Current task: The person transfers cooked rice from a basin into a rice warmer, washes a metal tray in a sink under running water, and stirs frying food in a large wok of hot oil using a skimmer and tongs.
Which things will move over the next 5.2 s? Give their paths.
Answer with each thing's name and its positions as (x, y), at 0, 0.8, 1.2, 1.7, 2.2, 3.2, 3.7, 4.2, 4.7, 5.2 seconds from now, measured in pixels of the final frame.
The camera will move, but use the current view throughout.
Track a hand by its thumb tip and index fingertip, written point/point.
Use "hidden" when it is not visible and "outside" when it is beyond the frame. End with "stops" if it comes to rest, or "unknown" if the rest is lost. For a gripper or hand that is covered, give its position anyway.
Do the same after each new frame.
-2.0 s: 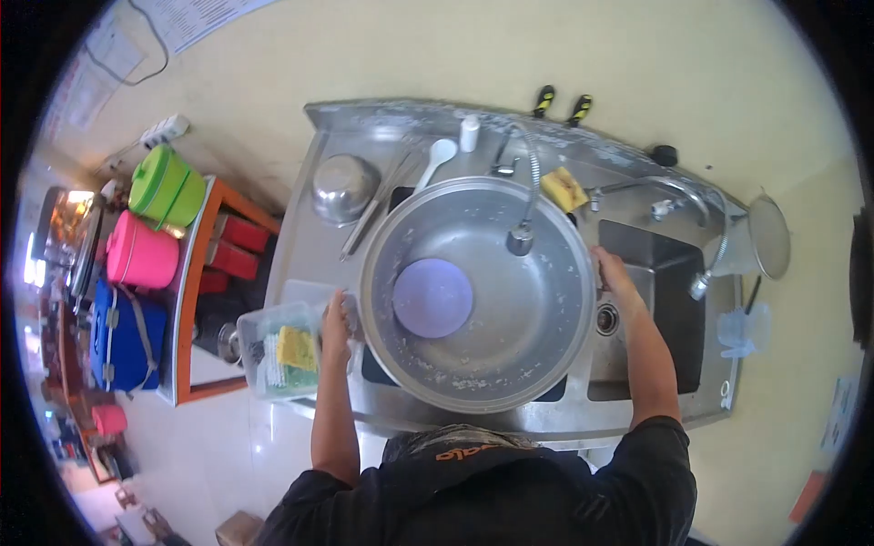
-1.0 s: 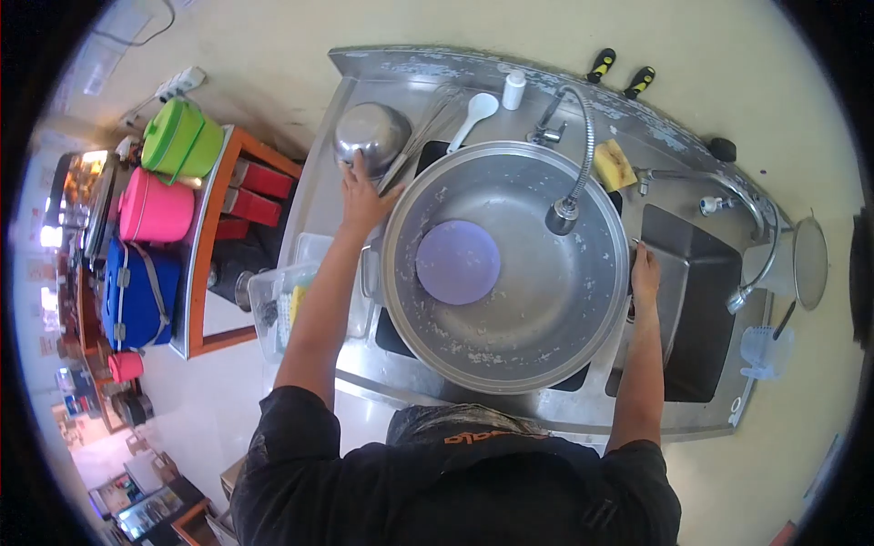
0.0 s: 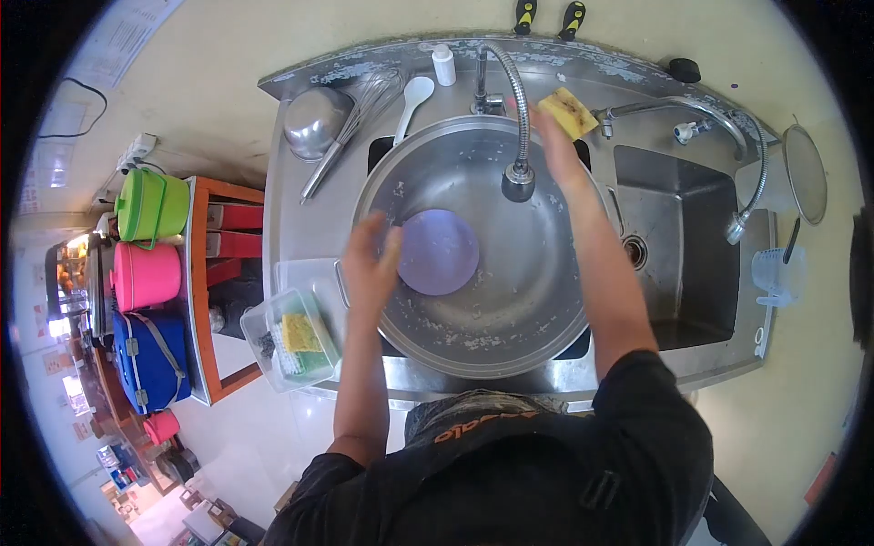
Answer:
left hand: (399, 232)/(380, 216) (509, 187)/(520, 195) (475, 229)/(498, 223) (473, 233)/(485, 233) (500, 241)/(505, 236) (527, 266)/(531, 250) (499, 231)/(503, 226) (508, 202)/(517, 201) (477, 236)/(487, 241) (501, 274)/(503, 247)
right hand: (518, 127)/(506, 124) (528, 156)/(515, 142) (479, 236)/(486, 227) (466, 219)/(462, 221) (500, 250)/(487, 260) (480, 278)/(479, 262) (485, 319)/(466, 293) (495, 250)/(475, 254) (487, 255)/(474, 245) (483, 260)/(487, 254)

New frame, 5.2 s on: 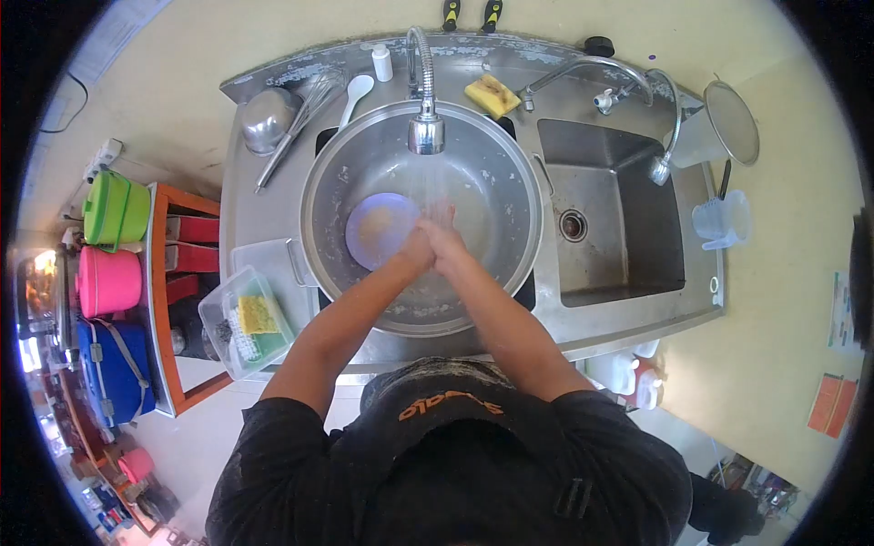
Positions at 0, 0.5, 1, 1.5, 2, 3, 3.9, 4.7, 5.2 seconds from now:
left hand: (441, 240)/(440, 214) (425, 257)/(427, 225) (447, 281)/(448, 253) (427, 235)/(423, 221) (420, 219)/(454, 219) (386, 205)/(408, 199) (457, 185)/(455, 192) (434, 201)/(446, 201) (416, 206)/(414, 204)
right hand: (421, 222)/(426, 221) (422, 218)/(425, 214) (455, 223)/(445, 238) (434, 215)/(418, 217) (384, 172)/(389, 162) (380, 177)/(379, 176) (419, 242)/(398, 223) (400, 178)/(405, 178) (433, 213)/(426, 221)

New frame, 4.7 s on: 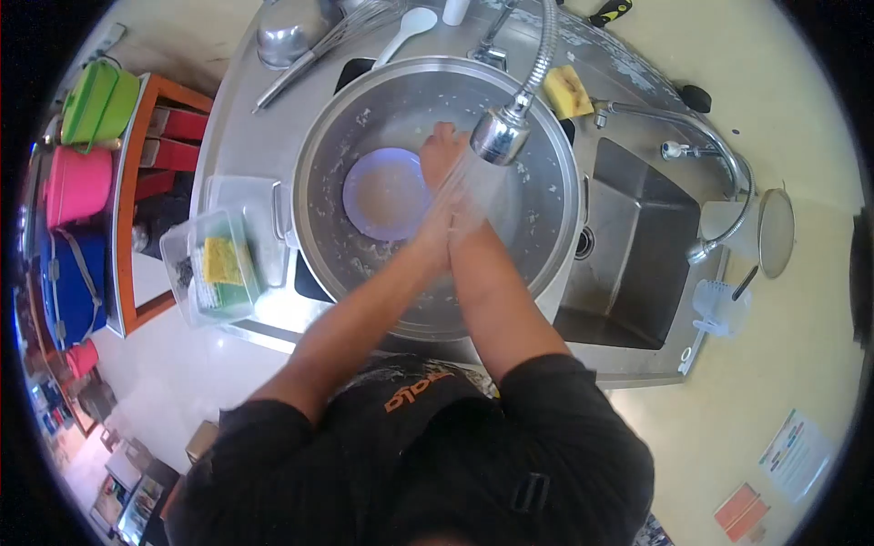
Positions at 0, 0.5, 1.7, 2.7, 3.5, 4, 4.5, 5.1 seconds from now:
left hand: (467, 199)/(479, 200) (442, 194)/(440, 189) (442, 232)/(437, 227) (406, 215)/(398, 210) (403, 191)/(394, 185) (401, 115)/(395, 105) (693, 535)/(697, 532) (475, 215)/(499, 211)
right hand: (430, 145)/(435, 147) (458, 207)/(447, 215) (481, 241)/(500, 229) outside/(322, 501) outside (448, 470)/(445, 446) (433, 332)/(434, 317) (455, 207)/(459, 188)

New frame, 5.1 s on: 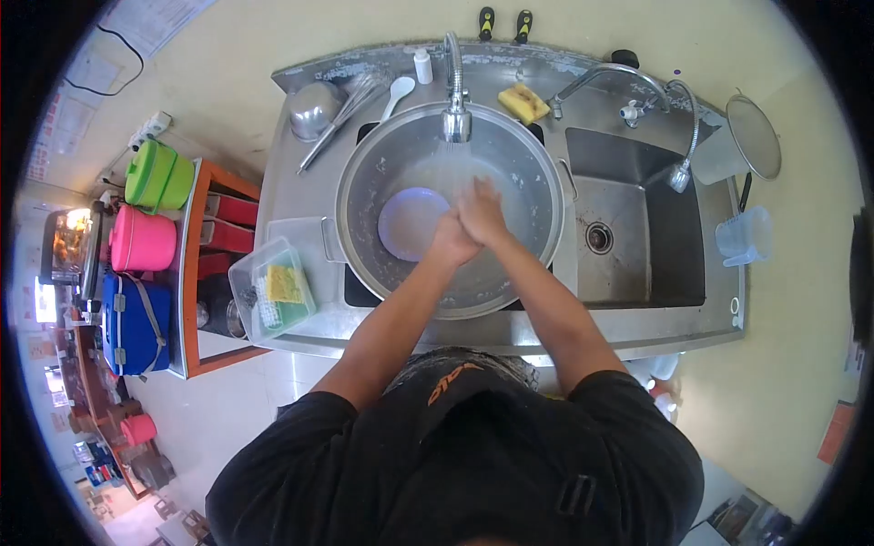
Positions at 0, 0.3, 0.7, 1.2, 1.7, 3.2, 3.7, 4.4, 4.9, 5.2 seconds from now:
flexible faucet with spray head: (456, 126) (456, 126) (456, 126) (432, 113) (379, 145) (495, 152) (483, 128) (398, 157) (487, 106) (383, 122)
left hand: (467, 198)/(486, 192) (448, 228)/(447, 224) (451, 215)/(465, 215) (399, 200)/(403, 198) (333, 201)/(337, 199) (351, 218)/(347, 212) (337, 222)/(334, 216) (329, 217)/(326, 208) (316, 222)/(311, 214) (322, 240)/(311, 223)
right hand: (458, 206)/(459, 193) (468, 235)/(470, 236) (446, 210)/(443, 214) (417, 119)/(439, 104) (371, 129)/(373, 134) (480, 145)/(485, 151) (474, 125)/(476, 124) (400, 140)/(400, 140) (481, 110)/(479, 111) (392, 122)/(401, 121)

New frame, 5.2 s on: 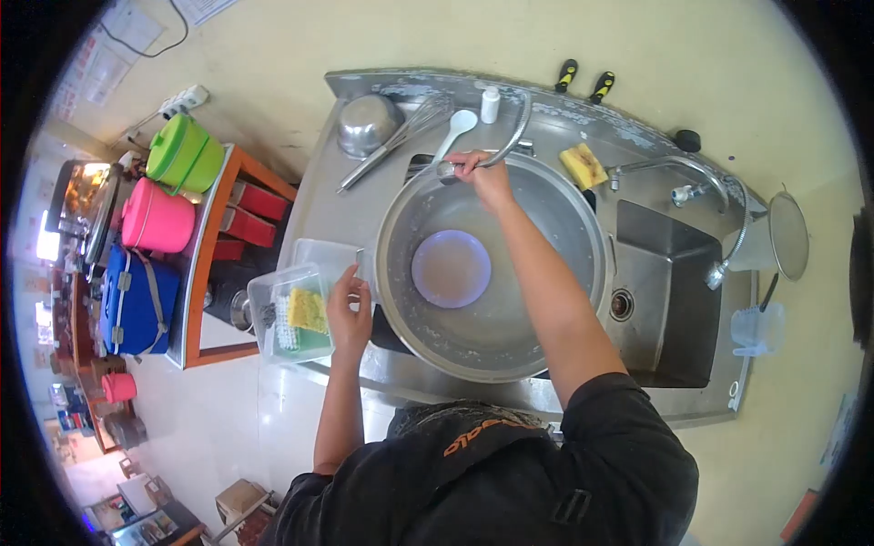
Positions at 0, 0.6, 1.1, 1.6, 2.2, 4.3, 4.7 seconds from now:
flexible faucet with spray head: (449, 169) (548, 239) (569, 198) (473, 174) (553, 224) hidden hidden
left hand: (364, 287)/(355, 265) (373, 291)/(323, 280) (367, 295)/(320, 284) (355, 292)/(307, 283) (373, 286)/(332, 269) unknown
right hand: (457, 169)/(468, 172) (546, 225)/(551, 214) (556, 175)/(561, 185) (476, 173)/(487, 176) (552, 217)/(560, 204) unknown

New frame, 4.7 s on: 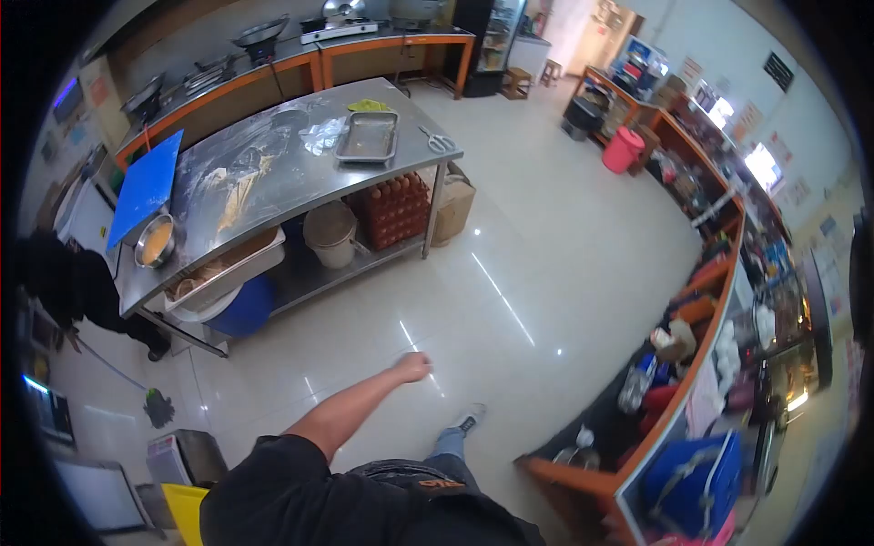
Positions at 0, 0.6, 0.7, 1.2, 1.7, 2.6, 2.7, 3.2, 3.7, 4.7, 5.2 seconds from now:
rectangular metal tray: (367, 138) (367, 138) (367, 138) (377, 133) (410, 107) (405, 92) (394, 97) (351, 157) (255, 255) outside hidden
left hand: (430, 369)/(427, 367) (356, 195)/(353, 197) (348, 168)/(345, 172) (370, 148)/(366, 149) (414, 124)/(407, 123) (432, 167)/(430, 172) (458, 197)/(456, 201) (531, 282)/(531, 291) (463, 349)/(467, 360) outside unknown
right hand: (664, 544)/outside (564, 199)/(565, 192) (529, 174)/(531, 169) (524, 167)/(526, 165) (549, 165)/(548, 165) (444, 86)/(436, 92) (434, 82)/(425, 90) (391, 120)/(375, 137) (274, 235)/(269, 249) outside unknown

